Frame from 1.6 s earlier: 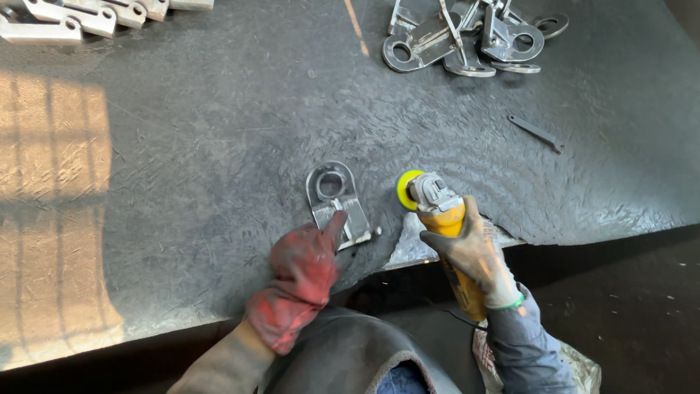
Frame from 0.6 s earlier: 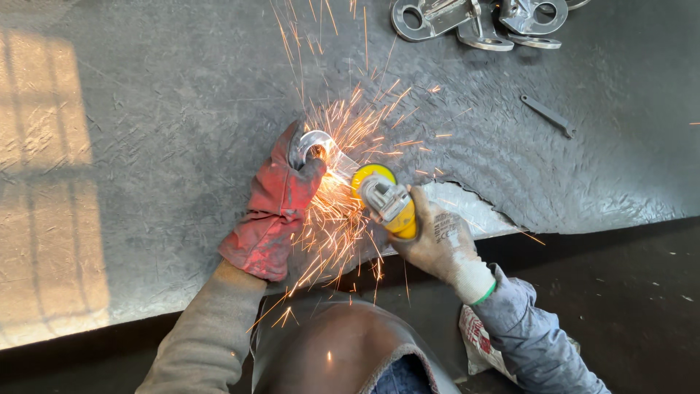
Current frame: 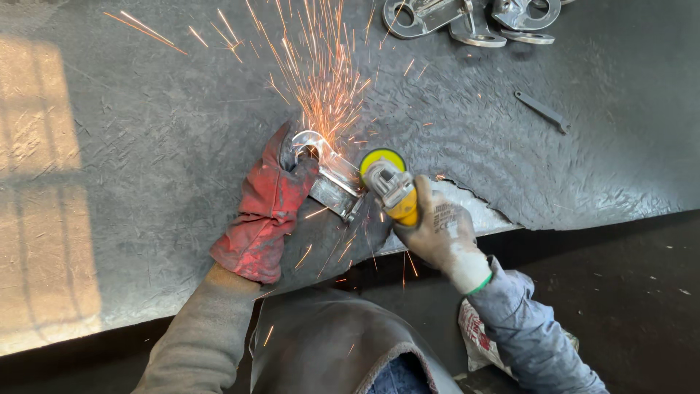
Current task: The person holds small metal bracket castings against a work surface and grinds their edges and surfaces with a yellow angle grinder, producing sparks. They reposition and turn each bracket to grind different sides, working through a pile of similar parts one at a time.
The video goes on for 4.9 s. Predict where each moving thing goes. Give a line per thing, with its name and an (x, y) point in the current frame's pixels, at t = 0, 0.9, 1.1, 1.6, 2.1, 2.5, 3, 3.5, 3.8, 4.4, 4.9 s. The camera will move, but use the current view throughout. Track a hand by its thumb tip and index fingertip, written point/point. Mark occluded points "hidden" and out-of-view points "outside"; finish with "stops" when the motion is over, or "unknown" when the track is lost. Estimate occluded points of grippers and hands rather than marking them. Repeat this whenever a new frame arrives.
yellow angle grinder: (402, 206) (397, 210) (399, 210) (400, 211) (391, 222) (395, 226) (409, 214) (432, 238) (426, 212) (422, 211) (430, 221)
metal bracket with round hole: (328, 175) (325, 175) (327, 176) (328, 175) (325, 173) (326, 173) (328, 174) (333, 196) stops
left hand: (314, 163)/(296, 122) (312, 161)/(288, 120) (313, 161)/(287, 121) (314, 162)/(289, 120) (311, 162)/(285, 121) (313, 160)/(287, 118) (315, 159)/(289, 121) (320, 204)/(304, 172) (321, 207)/(307, 174) stops
right hand: (392, 222)/(412, 190) (387, 223)/(405, 191) (390, 226)/(408, 196) (391, 226)/(416, 185) (385, 234)/(402, 191) (385, 238)/(406, 200) (402, 228)/(421, 196) (415, 259)/(413, 213) (408, 229)/(404, 193) (408, 232)/(402, 198) (416, 240)/(406, 195)

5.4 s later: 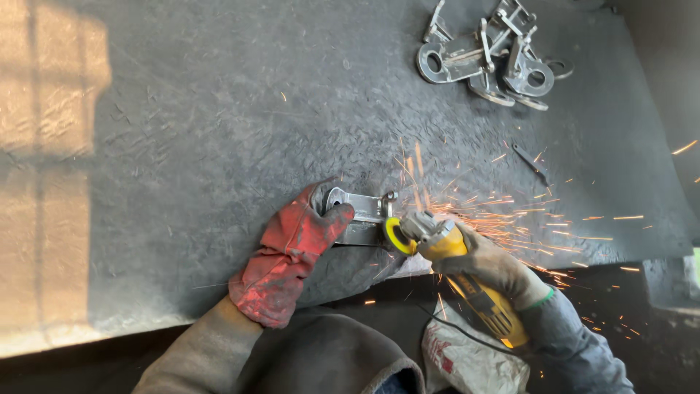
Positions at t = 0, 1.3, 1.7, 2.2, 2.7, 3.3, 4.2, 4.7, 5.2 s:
yellow angle grinder: (451, 254) outside (389, 367) (382, 357) (381, 358) (385, 360) (387, 357) (387, 352) (383, 345)
metal bracket with round hole: (358, 217) (362, 265) (368, 274) (371, 274) (367, 258) (366, 245) (365, 243) stops
left hand: (347, 232)/(338, 199) (343, 274)/(344, 253) (345, 280)/(345, 255) (348, 278)/(346, 255) (349, 265)/(330, 251) (340, 251)/(318, 234) (344, 246)/(326, 219) (346, 239)/(331, 208) (351, 234)/(338, 198)
right hand: (439, 268)/(427, 227) outside (369, 371)/(399, 349) (363, 363)/(391, 345) (363, 361)/(392, 345) (367, 357)/(394, 348) (370, 350)/(396, 345) (369, 344)/(398, 337) (362, 340)/(396, 328)

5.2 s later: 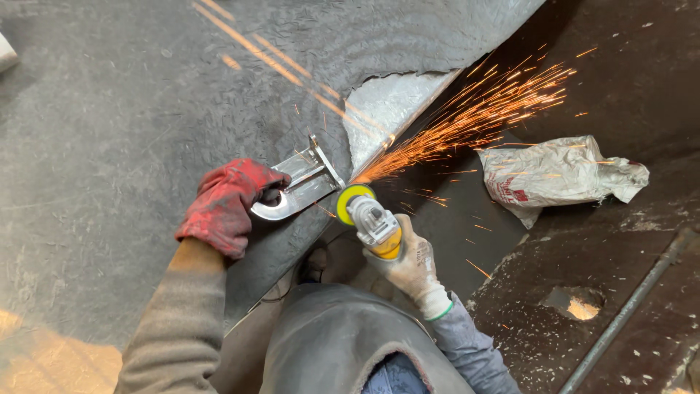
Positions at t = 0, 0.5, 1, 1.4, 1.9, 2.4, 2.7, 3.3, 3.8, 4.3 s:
yellow angle grinder: (384, 240) (469, 261) (493, 274) (441, 251) (390, 235) (387, 231) (383, 235) (377, 227) (376, 232) (372, 237)
metal bracket with round hole: (300, 184) (297, 182) (290, 146) (312, 195) (311, 197) (309, 190) (307, 188) (307, 190) (308, 186) (303, 183)
left hand: (280, 184)/(250, 167) (288, 222)/(271, 183) (287, 178)/(280, 150) (291, 208)/(289, 200) (289, 215)/(287, 206) (283, 211)/(283, 207) (282, 211)/(283, 205) (284, 205)/(285, 199) (279, 204)/(283, 195) (277, 197)/(286, 180)
right hand: (363, 250)/(385, 219) (467, 257)/(469, 241) (495, 266)/(490, 251) (419, 259)/(434, 227) (372, 253)/(387, 212) (365, 246)/(385, 210) (364, 248)/(382, 216) (352, 240)/(372, 203) (359, 247)/(375, 218) (353, 252)/(370, 215)

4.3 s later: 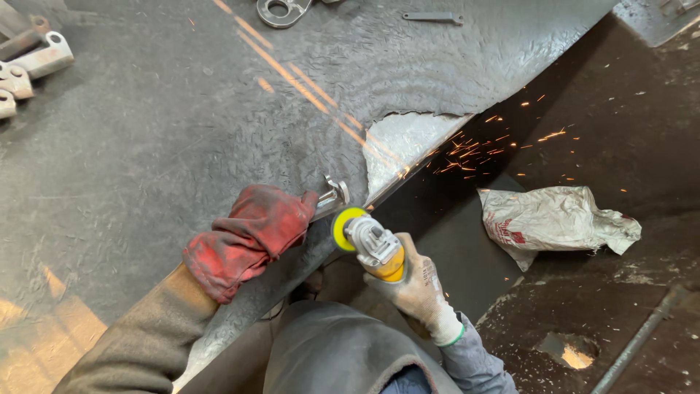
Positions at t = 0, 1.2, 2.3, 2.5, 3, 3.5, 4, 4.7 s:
yellow angle grinder: (384, 260) (485, 287) (400, 217) (392, 210) (377, 195) (363, 206) (351, 212) (357, 208)
metal bracket with round hole: (325, 202) (324, 151) (323, 195) (317, 185) (312, 189) (306, 200) (303, 204) (304, 197)
left hand: (298, 212)/(310, 197) (318, 184)/(308, 147) (317, 202)/(314, 167) (309, 197)/(309, 163) (314, 194)/(310, 164) (312, 200)/(313, 178) (312, 196)/(315, 179) (313, 199)/(313, 172)
right hand: (365, 274)/(383, 240) (505, 284)/(478, 261) (376, 226)/(404, 191) (366, 220)/(395, 184) (356, 210)/(380, 162) (348, 224)/(372, 177) (333, 224)/(354, 181) (340, 222)/(365, 178)

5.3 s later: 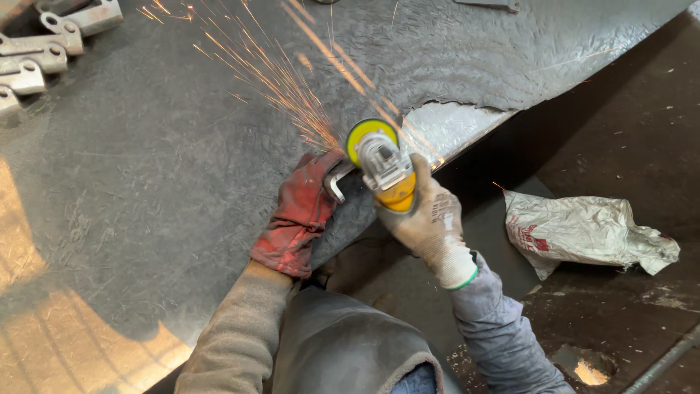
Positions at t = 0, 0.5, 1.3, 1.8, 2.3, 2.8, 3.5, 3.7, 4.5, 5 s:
yellow angle grinder: (395, 189) (377, 196) (376, 186) (391, 175) (445, 209) (429, 207) (429, 194) (418, 187) (387, 186) (441, 202)
metal bracket with round hole: (338, 176) (332, 189) (336, 193) (336, 180) (359, 167) (352, 165) (348, 170) (342, 172) (336, 176) (354, 165)
left hand: (342, 179)/(344, 155) (338, 183)/(341, 157) (348, 168)/(351, 139) (349, 179)/(351, 149) (338, 181)/(342, 150) (331, 185)/(334, 153) (337, 187)/(338, 154) (342, 186)/(342, 153) (339, 183)/(346, 156) (332, 183)/(336, 156)
right hand: (374, 199)/(404, 158) (360, 209)/(381, 157) (365, 208)/(371, 150) (373, 194)/(394, 145) (429, 198)/(441, 181) (416, 199)/(430, 181) (408, 202)/(433, 173) (397, 195)/(426, 166) (376, 203)/(411, 160) (421, 206)/(445, 187)

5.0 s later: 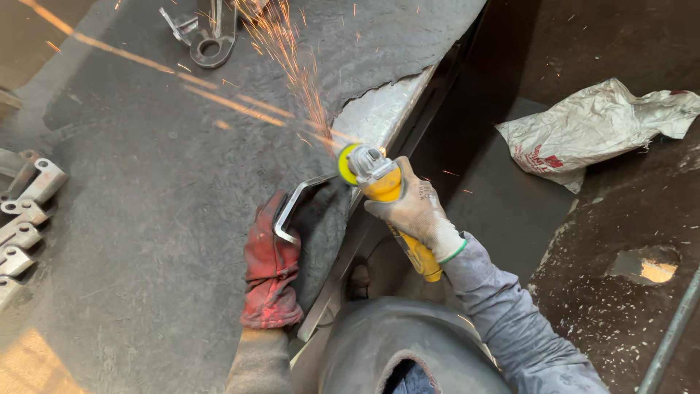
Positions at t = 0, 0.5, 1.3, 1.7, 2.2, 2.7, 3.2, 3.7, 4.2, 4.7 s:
yellow angle grinder: (386, 193) (429, 211) (456, 221) (418, 209) (411, 215) (405, 256) (435, 242) (431, 252) (429, 243) (421, 259)
metal bracket with round hole: (301, 195) (273, 179) (287, 167) (329, 218) (330, 223) (323, 217) (329, 219) (332, 217) (331, 218) (332, 209)
left hand: (290, 220)/(280, 196) (244, 177)/(233, 162) (263, 154)/(247, 149) (307, 190)/(293, 188) (311, 185)/(294, 188) (313, 186)/(295, 193) (313, 183)/(298, 193) (310, 186)/(297, 198) (309, 186)/(300, 196) (304, 193)/(291, 201)
right hand: (367, 206)/(386, 177) (417, 210)/(427, 186) (445, 217)/(451, 195) (403, 213)/(410, 186) (393, 228)/(392, 184) (388, 272)/(402, 221) (415, 257)/(420, 217) (411, 279)/(407, 233) (408, 265)/(406, 227) (404, 279)/(410, 240)

